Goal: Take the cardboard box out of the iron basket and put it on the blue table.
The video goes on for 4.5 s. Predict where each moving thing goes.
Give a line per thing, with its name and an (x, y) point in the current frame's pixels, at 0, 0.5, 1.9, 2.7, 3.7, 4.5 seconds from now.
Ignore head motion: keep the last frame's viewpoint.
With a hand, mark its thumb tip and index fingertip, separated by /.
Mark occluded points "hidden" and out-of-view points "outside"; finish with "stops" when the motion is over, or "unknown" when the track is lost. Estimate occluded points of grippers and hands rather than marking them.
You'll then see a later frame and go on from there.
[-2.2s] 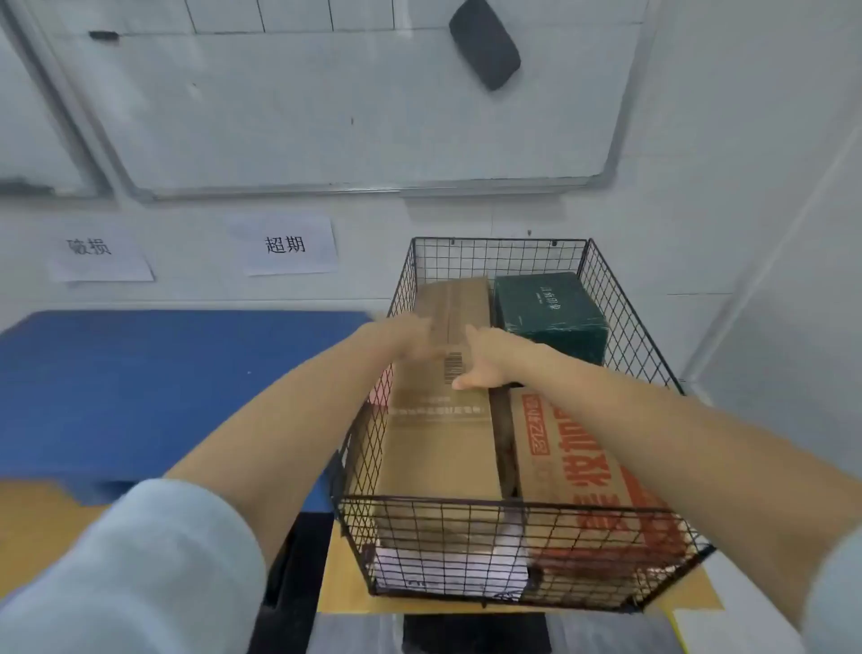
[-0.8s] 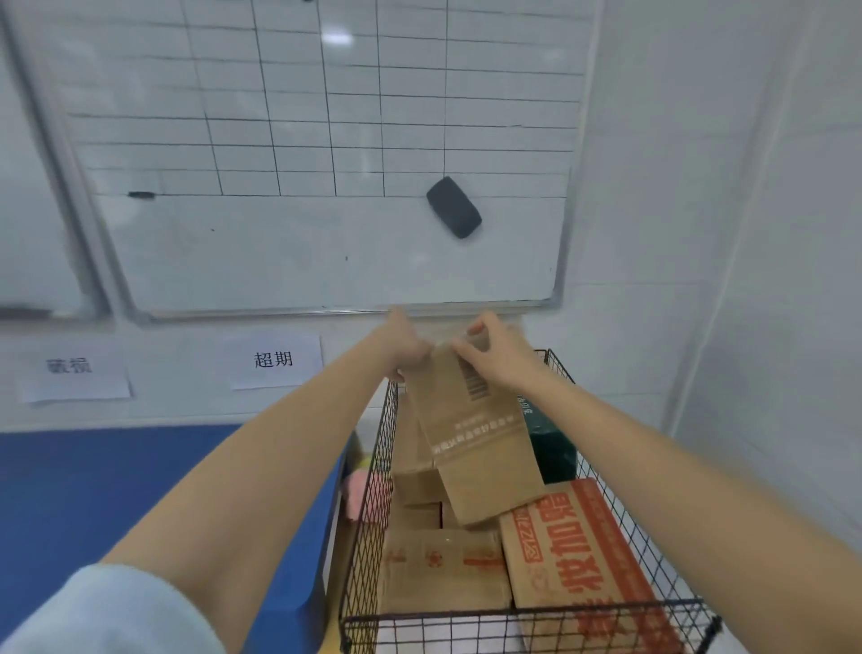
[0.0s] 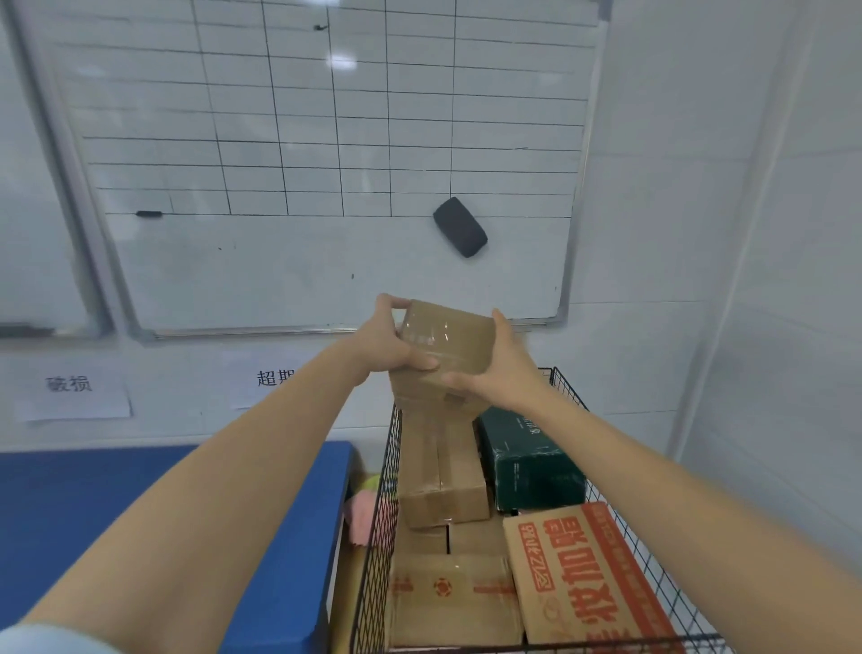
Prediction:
long cardboard box with scribbled label: (442, 356) (458, 393) (469, 396) (482, 389) (464, 369) (410, 357)
left hand: (439, 364)/(410, 311) (434, 384)/(426, 381) (408, 389)/(420, 368) (423, 378)/(408, 341) (444, 363)/(414, 332) (396, 365)/(362, 325)
right hand: (434, 378)/(493, 306) (459, 398)/(497, 374) (487, 392)/(533, 334) (504, 415)/(555, 355) (475, 391)/(498, 388) (421, 392)/(441, 345)

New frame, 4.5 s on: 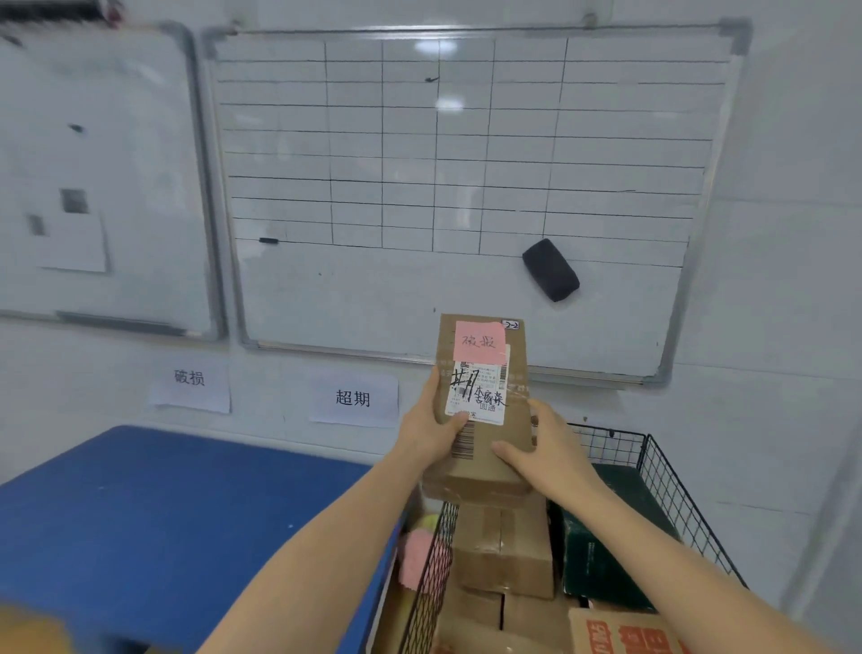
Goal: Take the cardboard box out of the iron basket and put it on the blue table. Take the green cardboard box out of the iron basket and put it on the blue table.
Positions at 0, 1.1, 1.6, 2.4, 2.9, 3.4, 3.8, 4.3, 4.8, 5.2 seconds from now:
long cardboard box with scribbled label: (480, 405) (131, 440) (128, 454) (169, 450) (177, 447) (176, 432) stops
left hand: (464, 410)/(435, 363) (45, 426)/(9, 402) (67, 429)/(43, 430) (108, 423)/(82, 428) (99, 416)/(78, 411) (106, 387)/(124, 365) (155, 377)/(181, 355) (294, 412)/(316, 393) (484, 468)/(487, 448) (596, 467)/(586, 434)
right hand: (487, 444)/(514, 395) (99, 421)/(146, 387) (99, 424)/(137, 401) (114, 437)/(148, 420) (136, 429)/(160, 411) (108, 394)/(143, 359) (165, 393)/(202, 362) (289, 443)/(331, 407) (509, 539)/(555, 494) (641, 530)/(680, 495)

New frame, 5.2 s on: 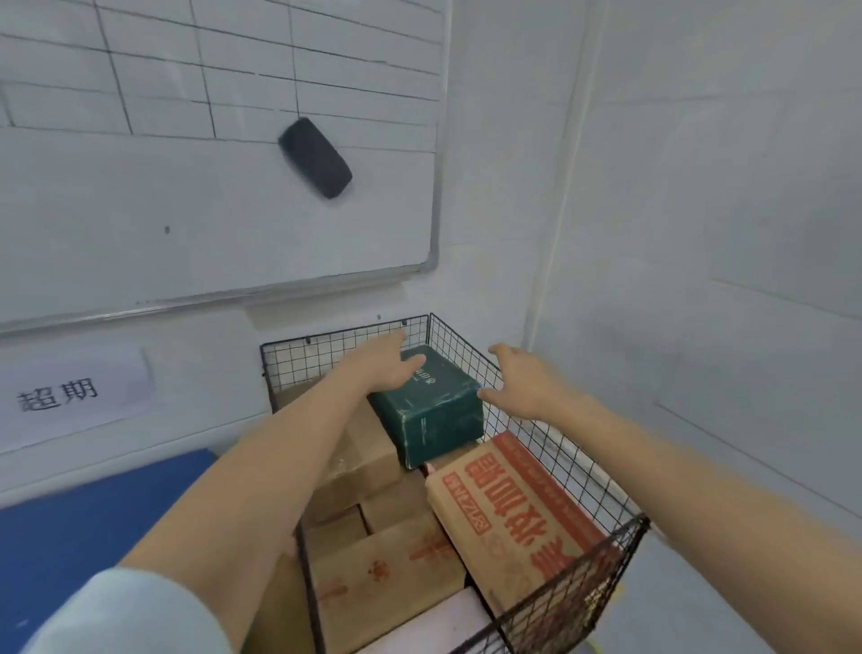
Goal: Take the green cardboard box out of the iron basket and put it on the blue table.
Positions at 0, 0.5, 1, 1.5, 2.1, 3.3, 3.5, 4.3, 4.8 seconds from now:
green cardboard box: (428, 402) (424, 411) (415, 419) (392, 346) (377, 330) (356, 355) (355, 354) (357, 383) (365, 387)
left hand: (426, 354)/(405, 328) (416, 381)/(392, 363) (407, 388)/(374, 375) (387, 306)/(342, 302) (368, 245)/(321, 276) (358, 372)/(329, 342) (363, 375)/(334, 346) (338, 395)/(322, 366) (329, 374)/(296, 369)
right hand: (475, 390)/(490, 351) (433, 383)/(437, 351) (423, 391)/(434, 357) (416, 334)/(429, 283) (404, 275)/(411, 281) (398, 360)/(408, 314) (395, 367)/(399, 332) (391, 362)/(408, 294) (397, 373)/(401, 311)

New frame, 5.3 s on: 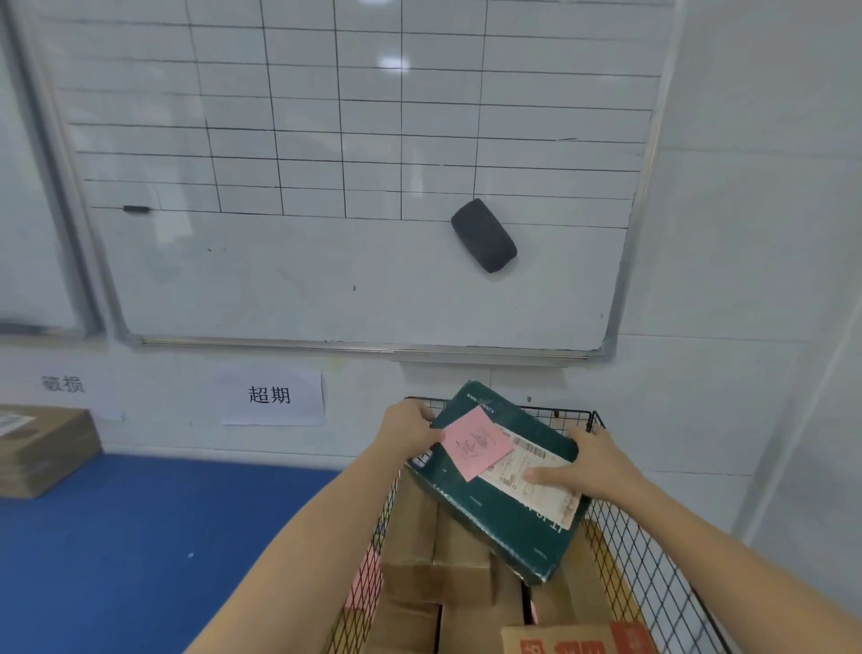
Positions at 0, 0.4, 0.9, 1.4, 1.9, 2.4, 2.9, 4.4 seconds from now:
green cardboard box: (501, 479) (513, 492) (525, 497) (483, 425) (269, 459) (130, 488) (164, 478) (220, 464)
left hand: (443, 432)/(434, 417) (469, 466)/(460, 419) (516, 505)/(470, 432) (454, 439)/(410, 379) (191, 477)/(137, 425) (33, 500)/(2, 460) (103, 484)/(92, 473) (185, 462)/(141, 461)
right hand: (521, 478)/(550, 446) (521, 484)/(537, 446) (536, 477)/(562, 457) (513, 438)/(547, 406) (300, 525)/(373, 429) (98, 515)/(186, 440) (120, 500)/(178, 481) (203, 486)/(248, 437)

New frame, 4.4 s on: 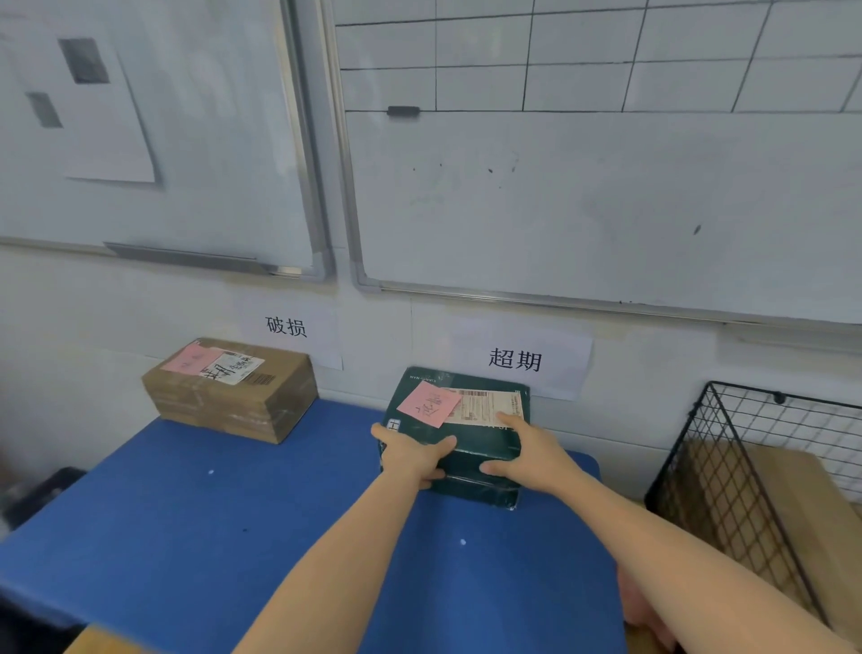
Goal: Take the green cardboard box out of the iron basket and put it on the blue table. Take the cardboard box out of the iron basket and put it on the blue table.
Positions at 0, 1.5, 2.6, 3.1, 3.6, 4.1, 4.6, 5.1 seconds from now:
taped cardboard box with small label: (795, 526) (795, 526) (795, 526) (809, 559) (843, 594) outside outside outside
left hand: (451, 439)/(394, 427) (757, 522)/(685, 440) outside/(816, 493) (823, 556)/(743, 482) (840, 508)/(738, 495) outside outside outside
right hand: (476, 470)/(500, 411) (779, 571)/(821, 481) outside (839, 573)/(845, 523) outside outside outside outside

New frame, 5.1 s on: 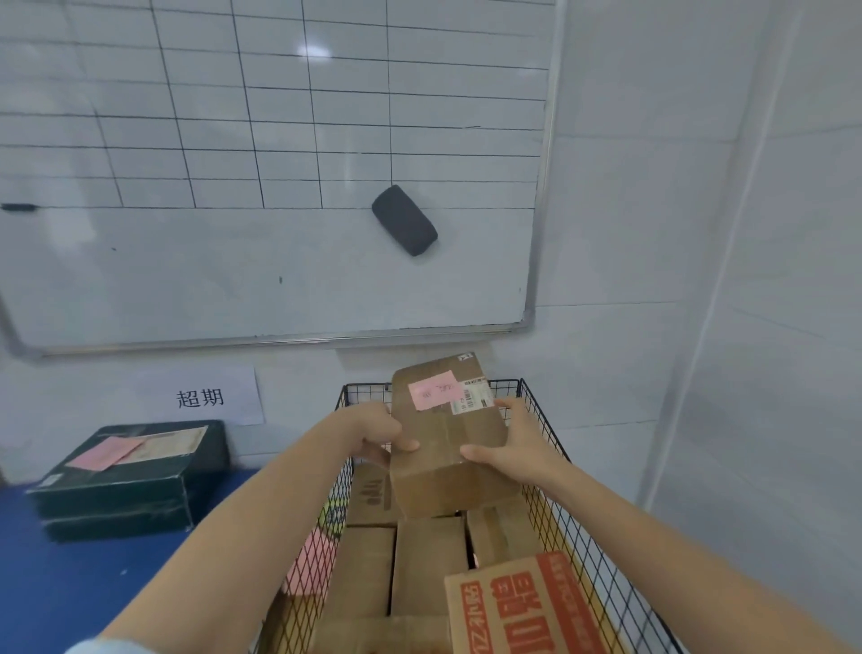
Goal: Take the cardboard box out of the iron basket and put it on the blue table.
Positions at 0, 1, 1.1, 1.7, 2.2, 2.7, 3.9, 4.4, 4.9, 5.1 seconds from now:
taped cardboard box with small label: (451, 434) (438, 432) (437, 437) (431, 444) (417, 461) (436, 456) (451, 447) (454, 443) (410, 413) (349, 383)
left hand: (414, 448)/(411, 430) (438, 405)/(405, 396) (442, 412)/(410, 395) (413, 433)/(401, 399) (384, 407)/(384, 400) (408, 409)/(397, 423) (456, 441)/(403, 421) (437, 443)/(415, 411) (384, 404)/(369, 373) (318, 374)/(304, 341)
right hand: (458, 452)/(493, 401) (462, 455)/(487, 410) (456, 464)/(499, 386) (461, 416)/(497, 380) (455, 418)/(486, 407) (453, 426)/(481, 409) (469, 432)/(494, 423) (470, 453)/(481, 428) (424, 415)/(446, 351) (353, 384)/(385, 329)

